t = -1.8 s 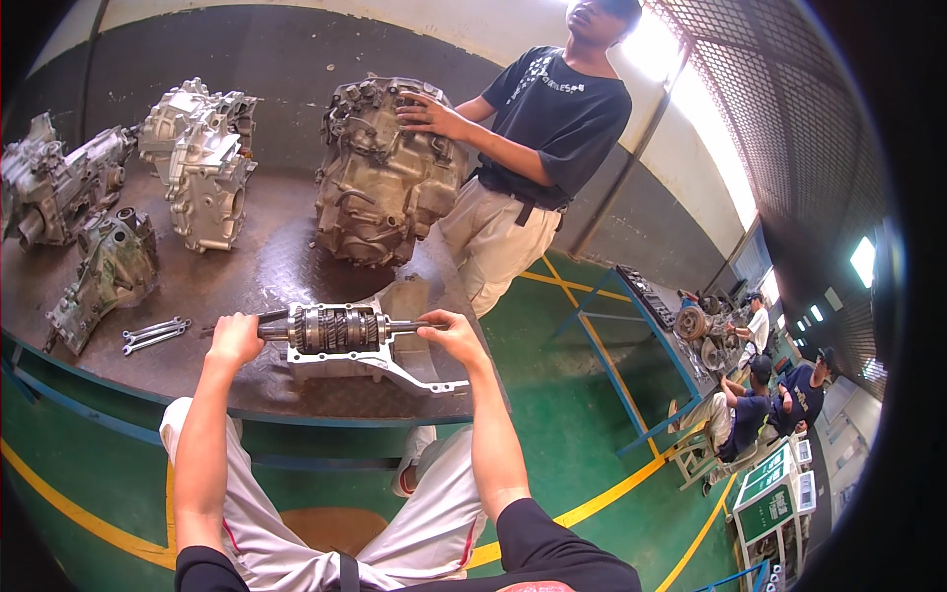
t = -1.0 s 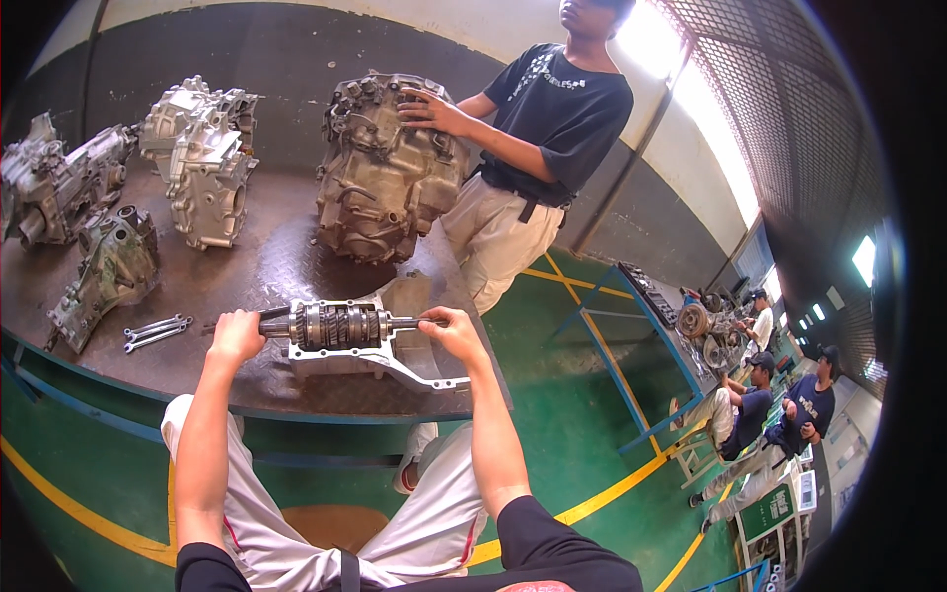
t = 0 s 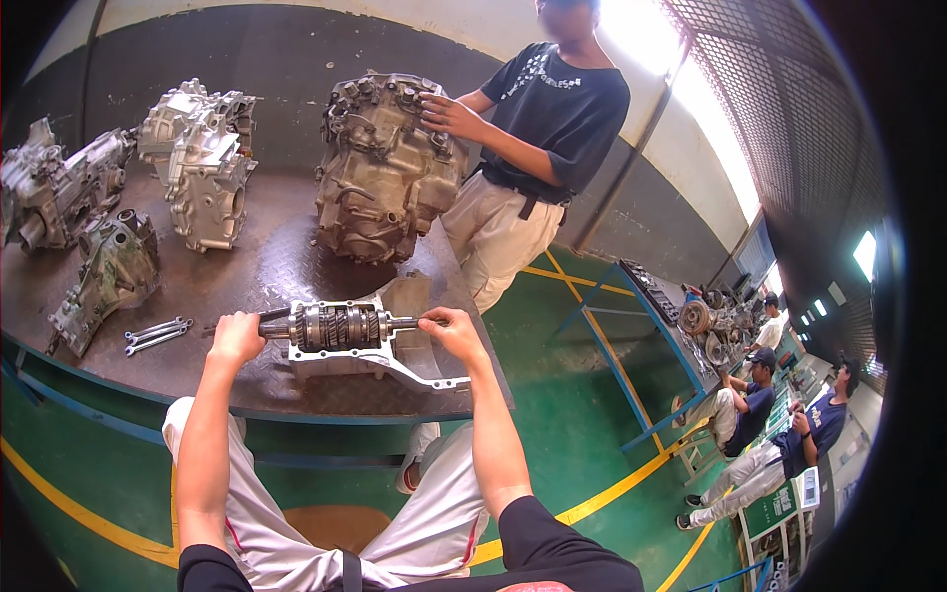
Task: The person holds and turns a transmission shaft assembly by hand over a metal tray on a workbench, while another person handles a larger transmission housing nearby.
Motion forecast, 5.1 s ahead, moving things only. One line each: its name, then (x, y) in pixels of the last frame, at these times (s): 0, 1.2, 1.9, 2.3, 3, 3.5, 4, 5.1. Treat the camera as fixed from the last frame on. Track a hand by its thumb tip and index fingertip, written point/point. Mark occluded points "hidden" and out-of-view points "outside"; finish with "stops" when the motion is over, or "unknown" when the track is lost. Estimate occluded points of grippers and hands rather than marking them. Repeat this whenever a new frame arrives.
left hand: (258, 339)/(251, 332) (258, 340)/(251, 333) (258, 339)/(251, 332) (258, 339)/(251, 331) (259, 341)/(251, 332) (257, 341)/(250, 330) (235, 340)/(227, 324) (228, 333)/(226, 332)
right hand: (420, 323)/(422, 319) (421, 320)/(424, 318) (421, 329)/(421, 314) (421, 330)/(421, 314) (422, 326)/(423, 311) (422, 313)/(422, 313) (434, 319)/(430, 313) (445, 311)/(444, 321)

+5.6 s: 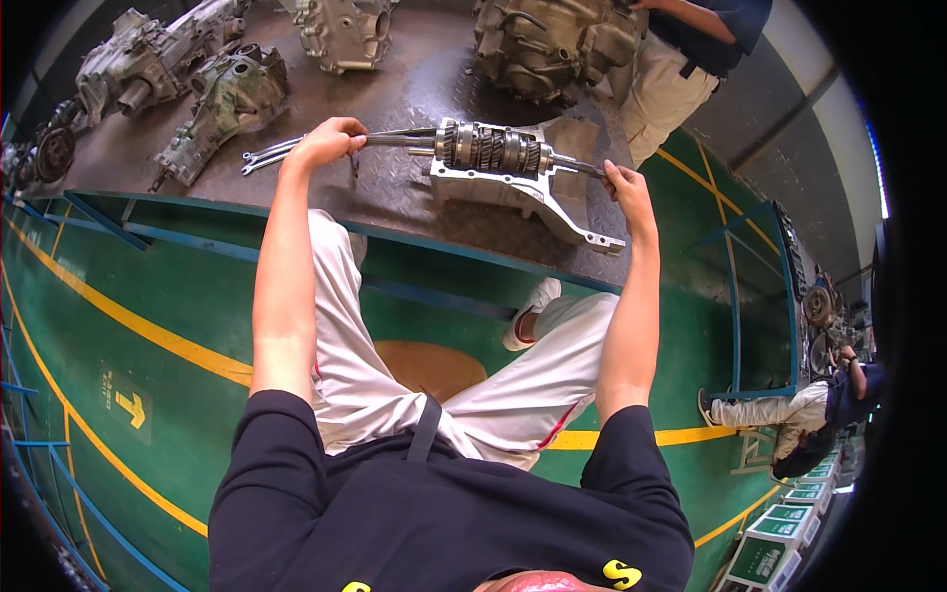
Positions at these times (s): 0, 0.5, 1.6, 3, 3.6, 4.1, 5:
left hand: (365, 141)/(365, 140) (372, 130)/(363, 149) (386, 137)/(378, 141) (385, 123)/(376, 132) (390, 121)/(377, 135) (434, 146)/(430, 129) (443, 149)/(438, 136)
right hand: (605, 161)/(601, 182) (605, 156)/(607, 184) (592, 172)/(590, 166) (587, 168)/(586, 165) (590, 158)/(591, 177) (580, 171)/(584, 159) (549, 166)/(558, 163)

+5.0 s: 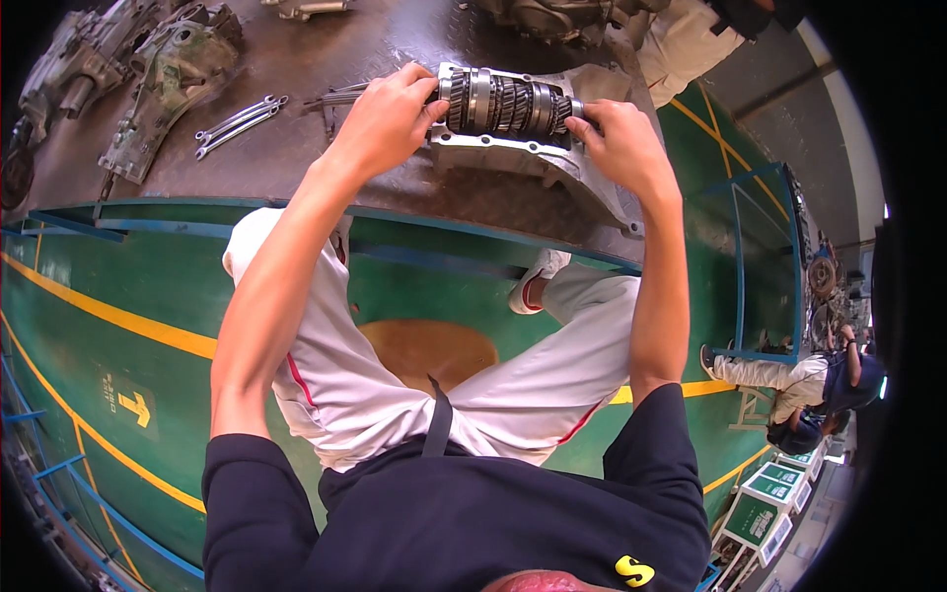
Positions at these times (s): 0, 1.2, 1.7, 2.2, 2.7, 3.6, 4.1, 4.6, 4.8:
left hand: (443, 103)/(435, 86) (428, 111)/(429, 94) (429, 110)/(429, 92) (429, 107)/(432, 89) (428, 113)/(432, 95) (426, 121)/(427, 100) stops
right hand: (577, 124)/(586, 120) (603, 140)/(602, 122) (603, 140)/(610, 121) (605, 136)/(609, 119) (602, 132)/(602, 127) (600, 141)/(600, 122) (605, 149)/(607, 125) (608, 154)/(610, 129) (607, 159)/(610, 129)

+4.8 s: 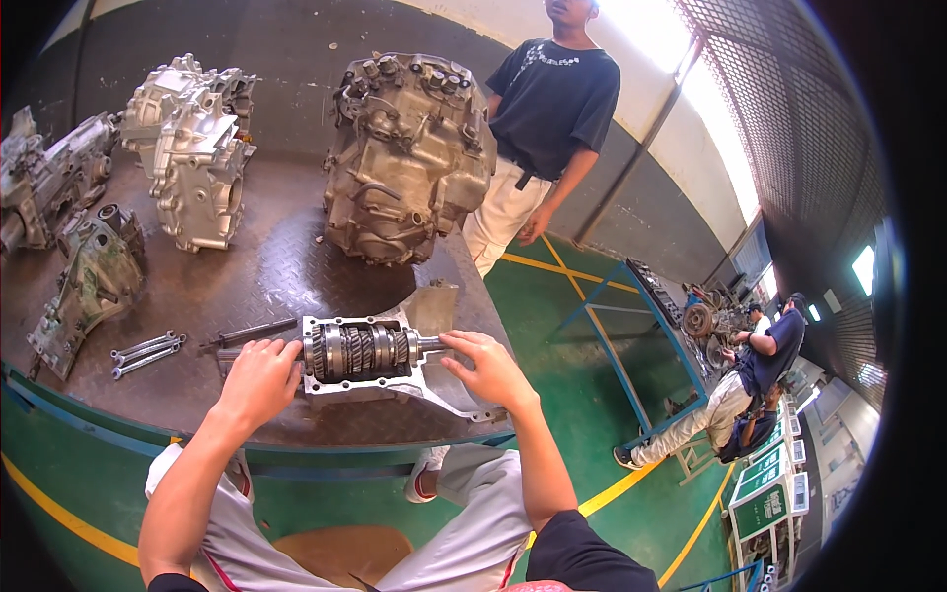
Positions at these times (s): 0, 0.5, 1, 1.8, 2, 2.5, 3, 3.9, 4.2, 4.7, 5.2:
left hand: (296, 369)/(294, 348) (296, 369)/(294, 349) (291, 340)/(284, 338) (293, 340)/(275, 355) (290, 345)/(274, 354) (295, 364)/(275, 351) (292, 378)/(274, 347) (294, 386)/(273, 342) (287, 372)/(271, 336) (288, 372)/(273, 344) (282, 379)/(269, 338)
right hand: (446, 363)/(444, 337) (429, 384)/(445, 337) (428, 375)/(453, 329) (426, 373)/(443, 335) (427, 372)/(444, 336) (428, 368)/(444, 332) (428, 368)/(444, 334) (435, 365)/(447, 337) stops

